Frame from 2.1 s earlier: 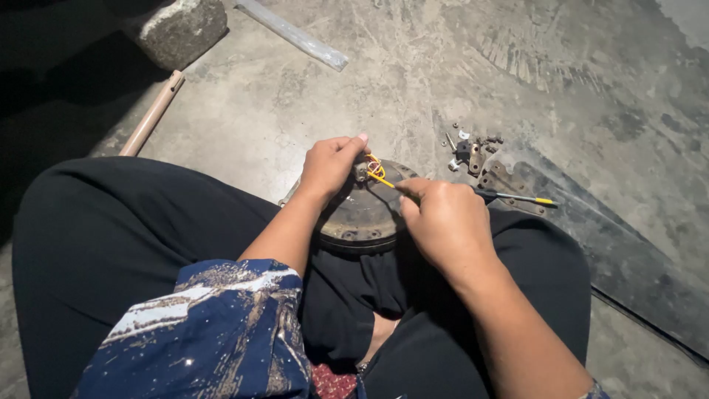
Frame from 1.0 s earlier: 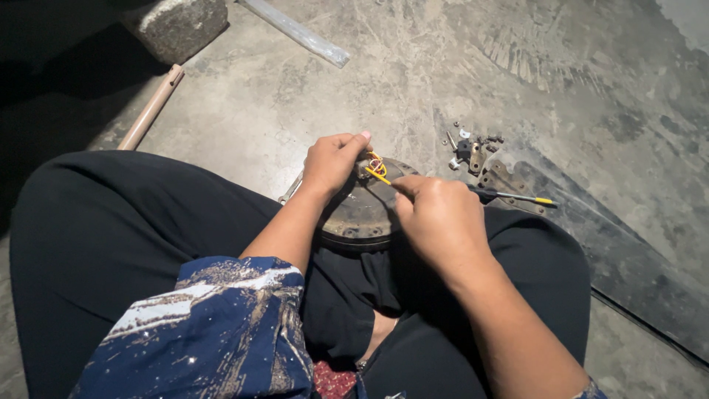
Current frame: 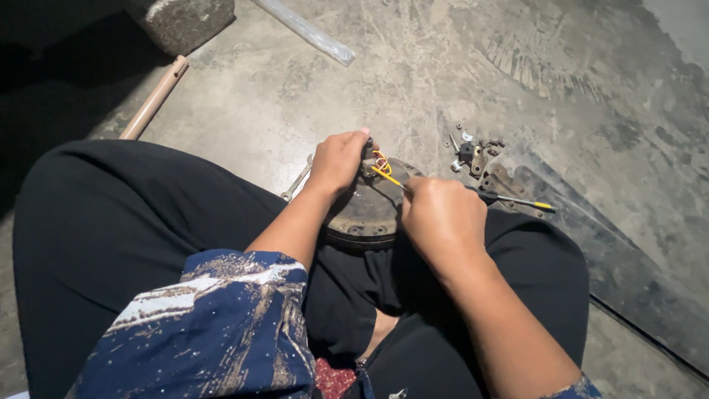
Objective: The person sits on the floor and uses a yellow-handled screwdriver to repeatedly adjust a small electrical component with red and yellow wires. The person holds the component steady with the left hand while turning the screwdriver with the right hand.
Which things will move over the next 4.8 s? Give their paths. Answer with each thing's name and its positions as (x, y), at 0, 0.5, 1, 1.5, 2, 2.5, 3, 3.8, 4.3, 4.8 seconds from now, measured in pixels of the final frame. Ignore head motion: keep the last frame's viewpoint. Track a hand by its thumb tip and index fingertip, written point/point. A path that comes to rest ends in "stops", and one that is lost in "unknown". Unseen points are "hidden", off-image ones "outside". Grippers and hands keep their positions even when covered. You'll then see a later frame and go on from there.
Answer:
right hand: (408, 193)/(412, 196) (410, 193)/(414, 197) (409, 192)/(403, 210) (405, 188)/(409, 188) (400, 202)/(407, 209) (409, 191)/(406, 178) (411, 198)/(411, 196) (411, 192)/(412, 187) stops

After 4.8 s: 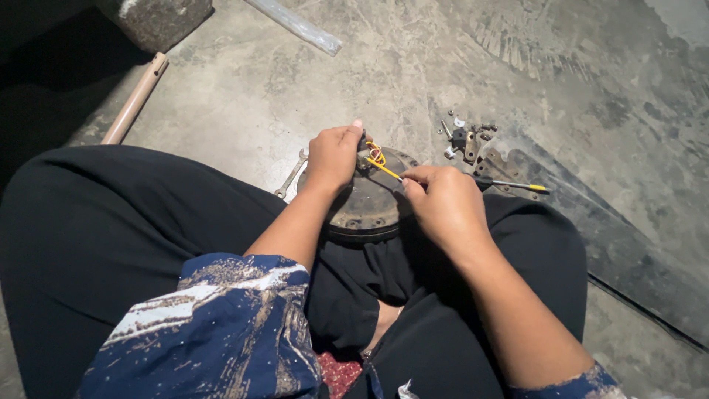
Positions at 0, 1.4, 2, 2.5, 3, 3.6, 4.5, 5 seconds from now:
screwdriver with yellow shaft and green handle: (398, 178) (396, 184) (396, 185) (397, 183) (397, 182) (396, 181) (395, 183) (385, 169)
right hand: (407, 182)/(407, 176) (405, 191)/(392, 190) (401, 190)/(392, 188) (402, 189)/(393, 187) (404, 187)/(389, 189) (402, 191)/(391, 173) stops

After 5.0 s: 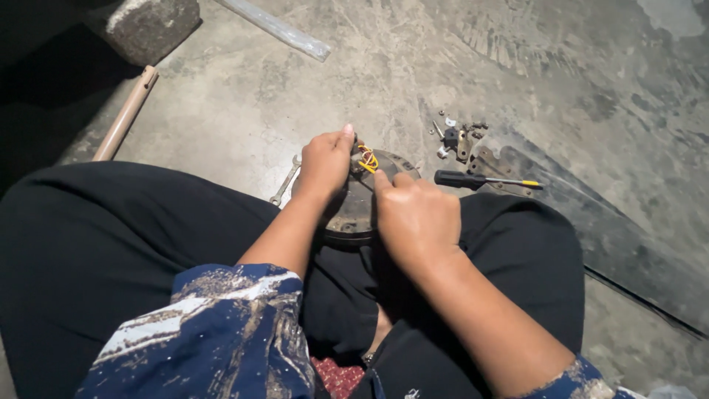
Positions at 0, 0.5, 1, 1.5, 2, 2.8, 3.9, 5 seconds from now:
screwdriver with yellow shaft and green handle: (374, 173) (373, 173) (388, 182) (389, 175) (386, 184) (387, 178) (389, 185) (382, 189)
right hand: (387, 189)/(382, 181) (390, 193)/(382, 173) (405, 195)/(408, 158) (416, 174)/(414, 171) (404, 191)/(391, 184) (406, 196)/(395, 177) (399, 196)/(395, 186) (383, 198)/(386, 182)

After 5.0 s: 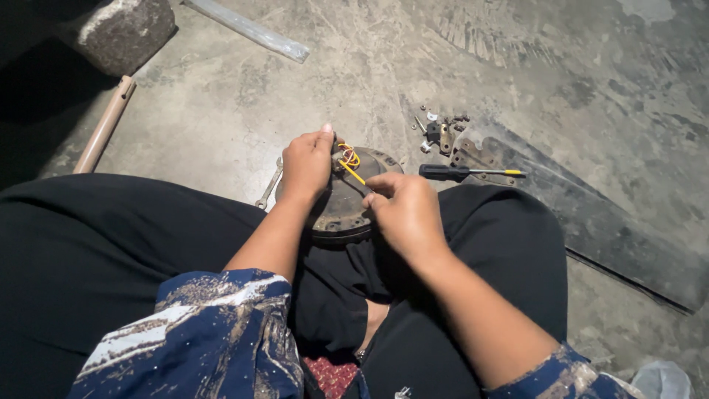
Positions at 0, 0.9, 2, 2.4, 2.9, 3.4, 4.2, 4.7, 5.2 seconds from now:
screwdriver with yellow shaft and green handle: (364, 184) (367, 182) (366, 179) (365, 180) (356, 172) (360, 176) (363, 170) (362, 167) (365, 173)
right hand: (366, 193)/(368, 177) (372, 193)/(367, 181) (374, 189)/(369, 179) (370, 190)/(362, 186) (369, 192)/(371, 189) (370, 186)/(373, 175) (380, 176)/(377, 166) (378, 180)/(378, 153) (383, 172)/(389, 169)

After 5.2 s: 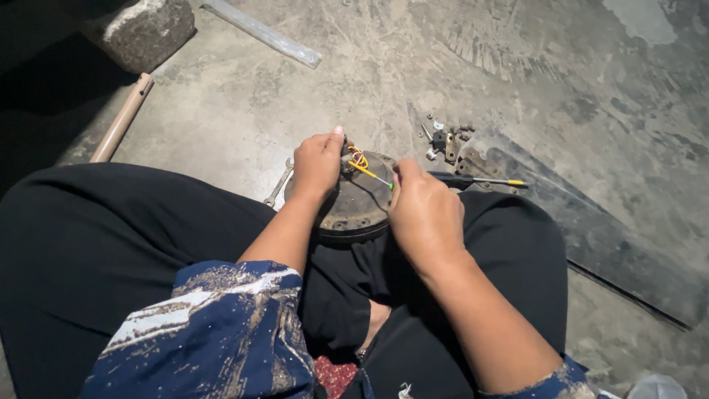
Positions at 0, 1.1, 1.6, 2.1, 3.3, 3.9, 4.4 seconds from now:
screwdriver with yellow shaft and green handle: (378, 178) (379, 172) (378, 172) (402, 166) (352, 134) (381, 139) (397, 119)
left hand: (339, 129)/(346, 141) (340, 129)/(346, 140) (337, 130)/(343, 140) (338, 130)/(344, 140) (350, 135)/(354, 151) stops
right hand: (395, 178)/(401, 176) (390, 181)/(394, 159) (392, 180)/(399, 155) (422, 167)/(429, 160) (358, 166)/(362, 161) (372, 154)/(376, 158) (394, 149)/(390, 137)

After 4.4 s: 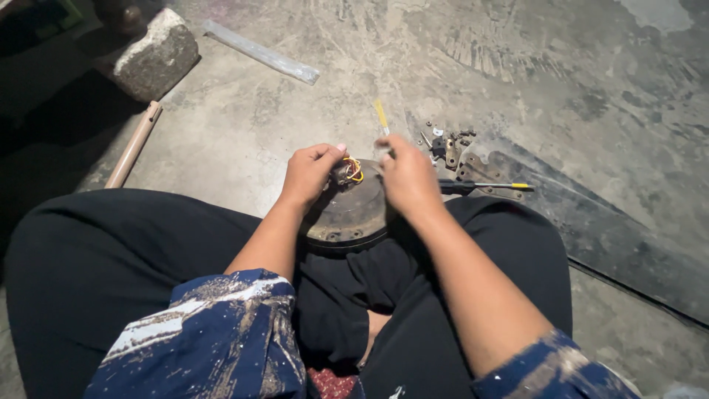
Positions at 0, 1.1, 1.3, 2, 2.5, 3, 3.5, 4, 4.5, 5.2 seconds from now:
screwdriver with yellow shaft and green handle: (385, 126) (375, 189) (374, 189) (373, 185) (369, 186) (364, 185) (367, 189) (363, 188) (385, 197) (373, 194)
right hand: (384, 156)/(380, 145) (393, 197)/(389, 188) (394, 198)/(390, 189) (388, 190)/(386, 187) (381, 190)/(382, 185) (377, 201)/(369, 191) (381, 202)/(373, 180) (379, 200)/(368, 186) (395, 202)/(387, 187) (383, 203)/(377, 187)

